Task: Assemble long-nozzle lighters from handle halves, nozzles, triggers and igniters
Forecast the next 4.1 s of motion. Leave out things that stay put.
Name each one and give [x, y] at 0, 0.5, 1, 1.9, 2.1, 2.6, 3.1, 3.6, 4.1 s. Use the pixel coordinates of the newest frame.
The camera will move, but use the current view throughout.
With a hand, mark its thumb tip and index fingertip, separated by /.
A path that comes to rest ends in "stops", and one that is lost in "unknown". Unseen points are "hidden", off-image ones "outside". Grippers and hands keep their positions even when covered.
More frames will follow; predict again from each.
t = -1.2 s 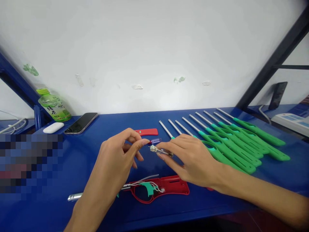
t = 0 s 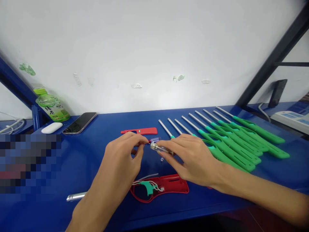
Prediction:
clear lighter fuel tank with white valve: [162, 149] [168, 143] [166, 148] [180, 134] [188, 133] [195, 135] [170, 144] [172, 147] [168, 151]
tiny white plastic ring: [162, 159] [162, 159] [161, 157] hidden hidden hidden [159, 147] hidden hidden
left hand: [142, 143]/[149, 144] [146, 149]/[150, 152] [148, 150]/[151, 155] [160, 153]/[164, 151] [166, 147]/[172, 154] [168, 146]/[164, 151] [160, 140]/[158, 153] [164, 144]/[163, 158] [167, 149]/[164, 164]
right hand: [160, 152]/[156, 146] [167, 155]/[172, 153] [161, 156]/[166, 157] [159, 146]/[182, 147] [163, 142]/[187, 147] [166, 142]/[194, 150] [166, 143]/[170, 155] [159, 153]/[163, 152] [162, 154]/[166, 155]

